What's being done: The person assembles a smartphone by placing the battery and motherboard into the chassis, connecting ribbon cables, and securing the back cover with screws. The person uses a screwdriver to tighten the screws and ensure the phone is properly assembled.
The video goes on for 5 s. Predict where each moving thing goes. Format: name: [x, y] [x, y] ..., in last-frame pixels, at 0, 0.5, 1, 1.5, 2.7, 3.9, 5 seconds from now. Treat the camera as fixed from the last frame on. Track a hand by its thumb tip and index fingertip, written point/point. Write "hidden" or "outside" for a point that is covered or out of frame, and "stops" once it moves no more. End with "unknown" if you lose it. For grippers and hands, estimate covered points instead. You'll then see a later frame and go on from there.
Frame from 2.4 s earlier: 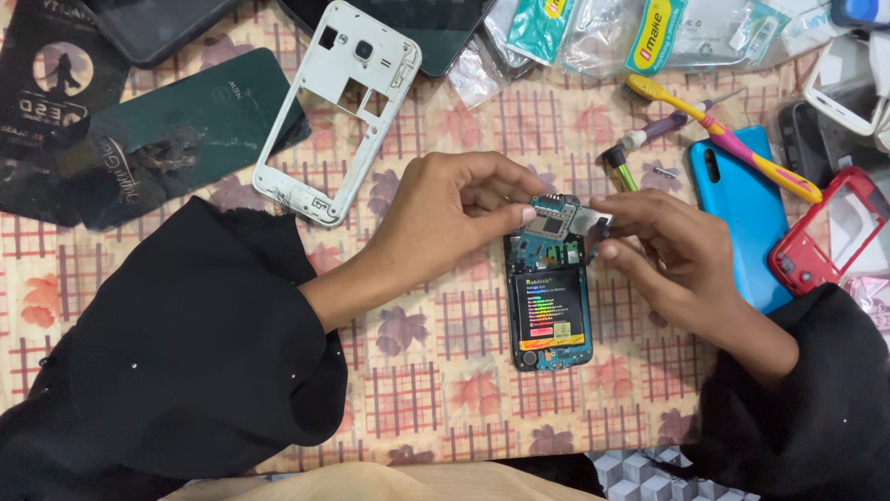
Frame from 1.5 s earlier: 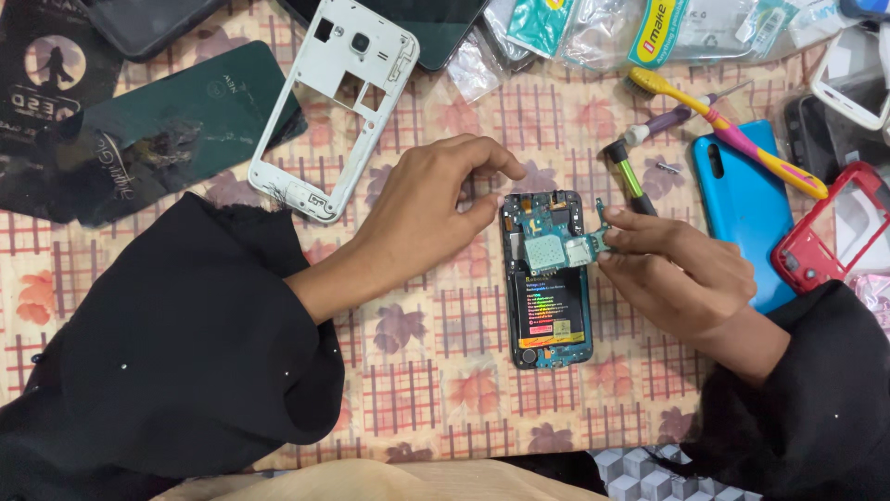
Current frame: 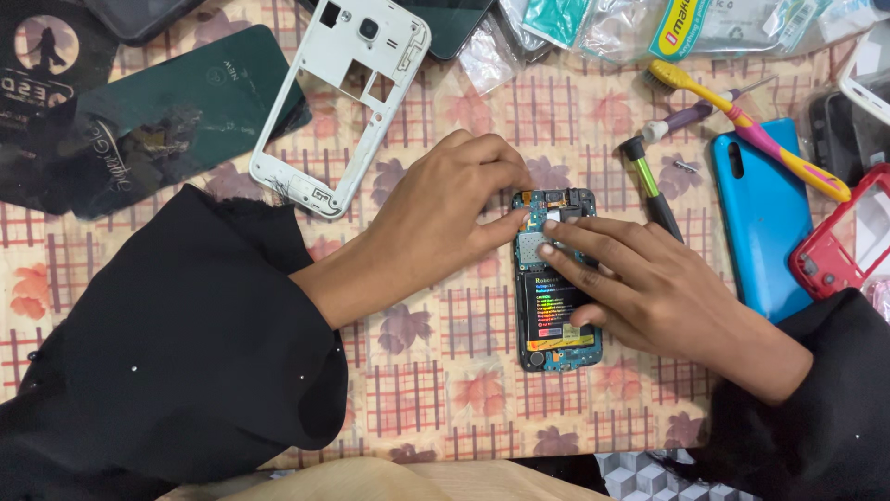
blue phone motherboard: [545, 234] [543, 233] [541, 232] [538, 229] [539, 235] [551, 239] [570, 228]
black and green screwdriver: [652, 191] [652, 191] [652, 191] [652, 191] [652, 191] [654, 195] [717, 211]
left hand: [523, 215]/[519, 193] [522, 213]/[521, 188] [515, 220]/[509, 193] [513, 217]/[509, 188] [516, 216]/[512, 189] [540, 202]/[540, 178] [569, 241]/[585, 188]
right hand: [573, 319]/[550, 251] [568, 317]/[547, 248] [567, 314]/[546, 248] [561, 307]/[540, 244] [560, 305]/[542, 246] [640, 221]/[646, 161] [701, 216]/[796, 208]

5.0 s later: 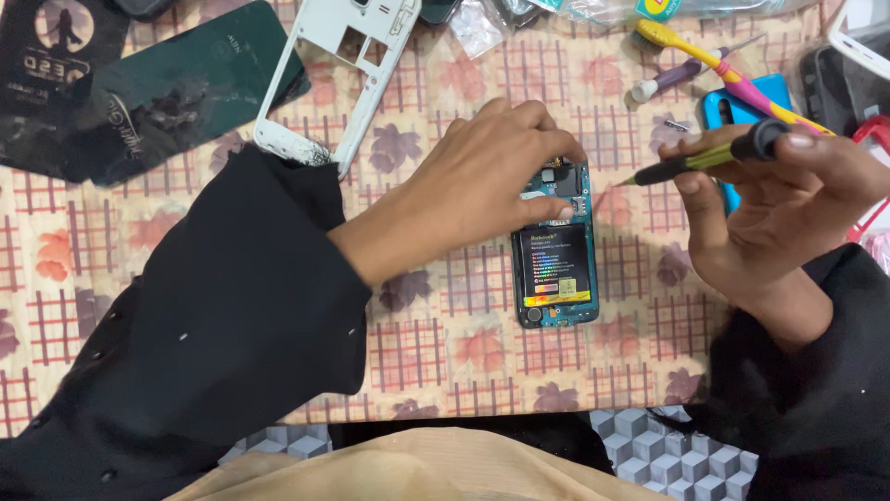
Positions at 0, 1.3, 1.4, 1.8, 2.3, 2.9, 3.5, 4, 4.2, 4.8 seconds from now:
blue phone motherboard: [563, 195] [526, 212] stops
white phone back frame: [341, 67] [348, 83] [347, 82] [352, 83] [376, 100] [391, 131] [387, 133] [389, 132] [391, 128] [467, 123]
black and green screwdriver: [702, 159] [643, 221] [652, 194] [684, 202] [686, 219] [666, 216] [660, 217] [643, 227] stops
left hand: [562, 207]/[576, 154] [358, 149]/[315, 28] [363, 149]/[314, 24] [363, 151]/[311, 11] [350, 105]/[323, 15] [343, 98]/[339, 36] [357, 101]/[363, 70] [355, 101]/[367, 69] [352, 97]/[367, 70] [442, 158]/[465, 132]
right hand: [692, 174]/[784, 154] [631, 225]/[610, 199] [646, 199]/[635, 172] [697, 179]/[714, 147] [684, 215]/[752, 207] [639, 227]/[709, 204] [624, 227]/[681, 193] [612, 233]/[666, 215] [612, 233]/[666, 215] [604, 236]/[667, 218]

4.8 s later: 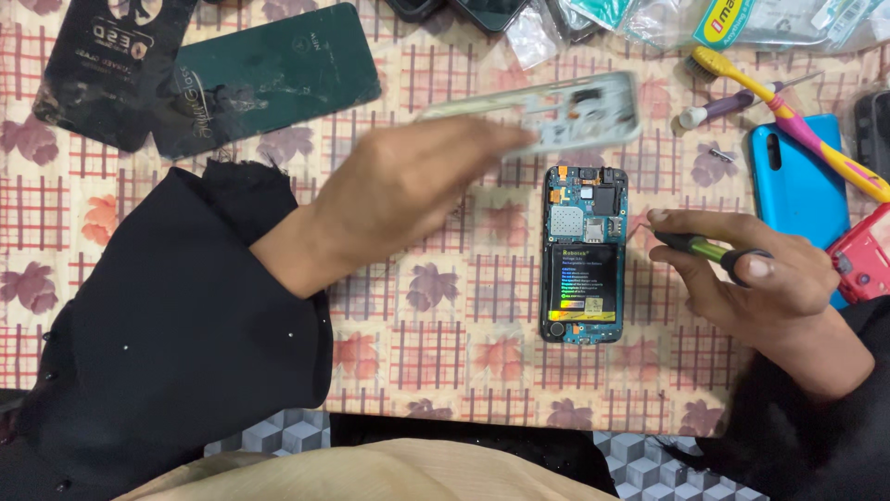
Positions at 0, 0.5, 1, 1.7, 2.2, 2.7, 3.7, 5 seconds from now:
white phone back frame: [533, 118] [523, 174] [517, 173] [528, 146] [527, 134] [538, 125] [510, 37] [609, 254]
black and green screwdriver: [702, 249] [709, 252] [703, 253] [700, 254] [700, 257] [702, 258] [702, 256] [696, 211]
left hand: [499, 152]/[529, 127] [502, 208]/[524, 173] [412, 201]/[435, 131] [437, 200]/[430, 135] [440, 192]/[451, 81] [455, 188]/[431, 121] [423, 69]/[413, 54] [554, 342]/[554, 274]
right hand: [650, 252]/[732, 240] [655, 250]/[745, 244] [652, 256]/[736, 245] [650, 257]/[738, 247] [650, 257]/[736, 250] [652, 259]/[737, 254] [654, 257]/[738, 240] [656, 225]/[658, 239]

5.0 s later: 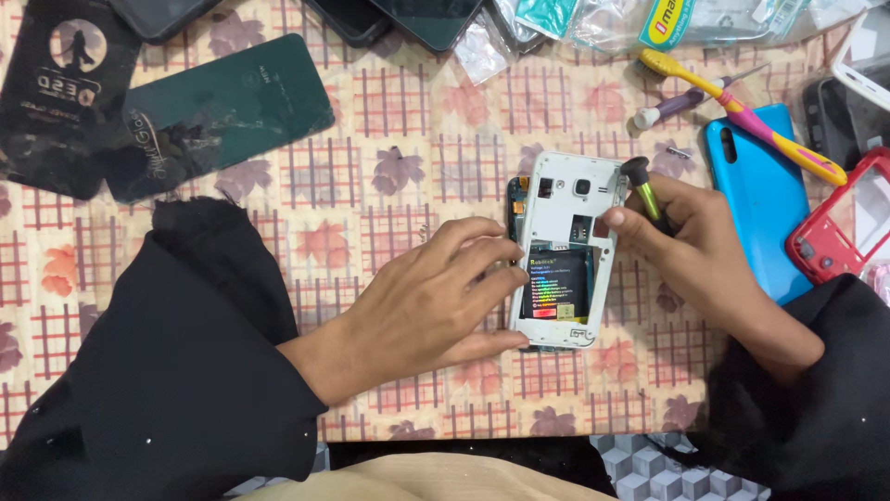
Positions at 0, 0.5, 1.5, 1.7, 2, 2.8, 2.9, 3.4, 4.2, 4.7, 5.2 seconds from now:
smartphone chassis with screen: [548, 264] [556, 266] [550, 263] [547, 274] [547, 273] [549, 268] [549, 268] [546, 270] [541, 281] [548, 284] [552, 280]
white phone back frame: [567, 250] [556, 264] [551, 260] [548, 273] [547, 272] [554, 273] [554, 252] [540, 207] [535, 214] [548, 235] [552, 278]
black phone battery: [555, 287] [555, 287] [555, 287] [555, 287] [555, 287] [555, 287] [555, 287] [547, 308] [561, 319] [683, 190] [685, 144]
black and green screwdriver: [648, 199] [627, 214] [603, 233] [597, 248] [596, 260] [689, 285] [767, 365] hidden hidden [773, 135] [649, 239]
left hand: [520, 345]/[512, 278] [525, 363]/[517, 274] [520, 360]/[522, 238] [520, 372]/[514, 249] [522, 379]/[532, 253] [538, 387]/[514, 306] [542, 367]/[526, 295] [521, 311]/[510, 254] [520, 325]/[511, 269] [536, 350]/[527, 293] [528, 384]/[508, 339]
right hand: [612, 217]/[616, 229] [585, 226]/[590, 169] [577, 335]/[581, 185] [579, 343]/[579, 202] [587, 373]/[572, 212] [611, 317]/[630, 269] [627, 345]/[645, 317] [563, 342]/[564, 248] [560, 353]/[559, 256] [698, 180]/[728, 149] [608, 291]/[615, 211]

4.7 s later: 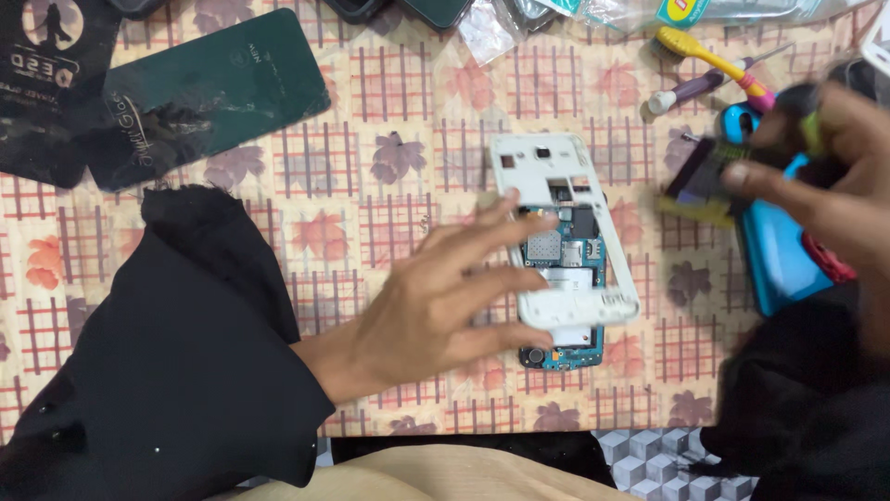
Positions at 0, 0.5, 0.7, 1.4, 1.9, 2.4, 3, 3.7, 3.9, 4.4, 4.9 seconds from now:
smartphone chassis with screen: [560, 283] [562, 276] [560, 276] [564, 275] [569, 298] [574, 317] [580, 300] [569, 308] [565, 322] [555, 337] [549, 264]
white phone back frame: [562, 231] [562, 273] [560, 274] [564, 272] [569, 295] [574, 314] [582, 307] [593, 375] [593, 405] [590, 439] [549, 268]
black phone battery: [705, 182] [718, 132] stops
black and green screwdriver: [807, 125] [667, 235] [629, 243] [632, 245] [616, 235] [634, 223] [754, 297] [749, 390] [730, 417] [723, 451] [663, 270]
left hand: [546, 352]/[537, 291] [535, 382]/[515, 336] [540, 391]/[516, 336] [537, 384]/[547, 254] [533, 397]/[554, 271] [521, 414]/[560, 293] [537, 336]/[550, 277] [551, 350]/[576, 314] [568, 410]/[574, 342] [564, 390]/[578, 374] [528, 306]/[538, 240]
right hand: [722, 172]/[756, 139] [621, 288]/[632, 205] [600, 327]/[603, 200] [593, 297]/[617, 173] [595, 248]/[627, 203] [610, 241]/[626, 209] [632, 314]/[652, 241] [626, 335]/[632, 314] [627, 351]/[634, 345] [613, 393]/[615, 371] [597, 277]/[603, 274]

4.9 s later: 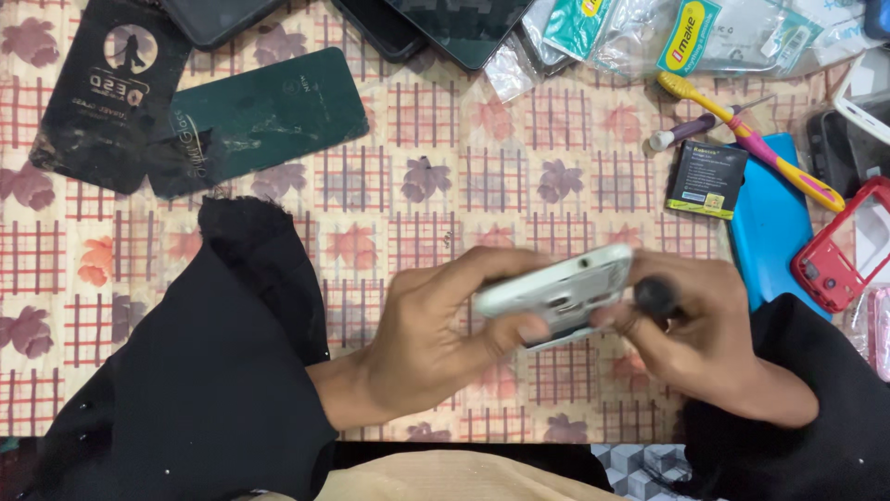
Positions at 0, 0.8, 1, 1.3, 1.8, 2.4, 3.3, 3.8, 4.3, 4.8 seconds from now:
smartphone chassis with screen: [556, 294] [564, 251] [566, 241] [582, 290] [545, 308] stops
white phone back frame: [556, 298] [565, 240] [567, 232] [584, 287] [545, 305] stops
black and green screwdriver: [662, 303] [636, 306] [631, 296] [661, 237] [656, 191] [696, 239] [711, 216] [700, 217] [683, 223] [681, 218]
left hand: [542, 332]/[549, 271] [544, 326]/[522, 330] [536, 326]/[513, 342] [551, 361]/[530, 347] [417, 206]/[419, 187] [439, 120]/[435, 38] [433, 82]/[430, 2] [432, 80]/[431, 17] [420, 122]/[427, 100] [421, 231]/[434, 220]
right hand: [600, 308]/[605, 306] [575, 327]/[574, 310] [597, 315]/[597, 262] [609, 279]/[619, 193] [650, 237]/[697, 137] [657, 238]/[756, 227] [666, 228]/[773, 185] [664, 238]/[747, 202] [647, 246]/[732, 201] [645, 241]/[730, 192]

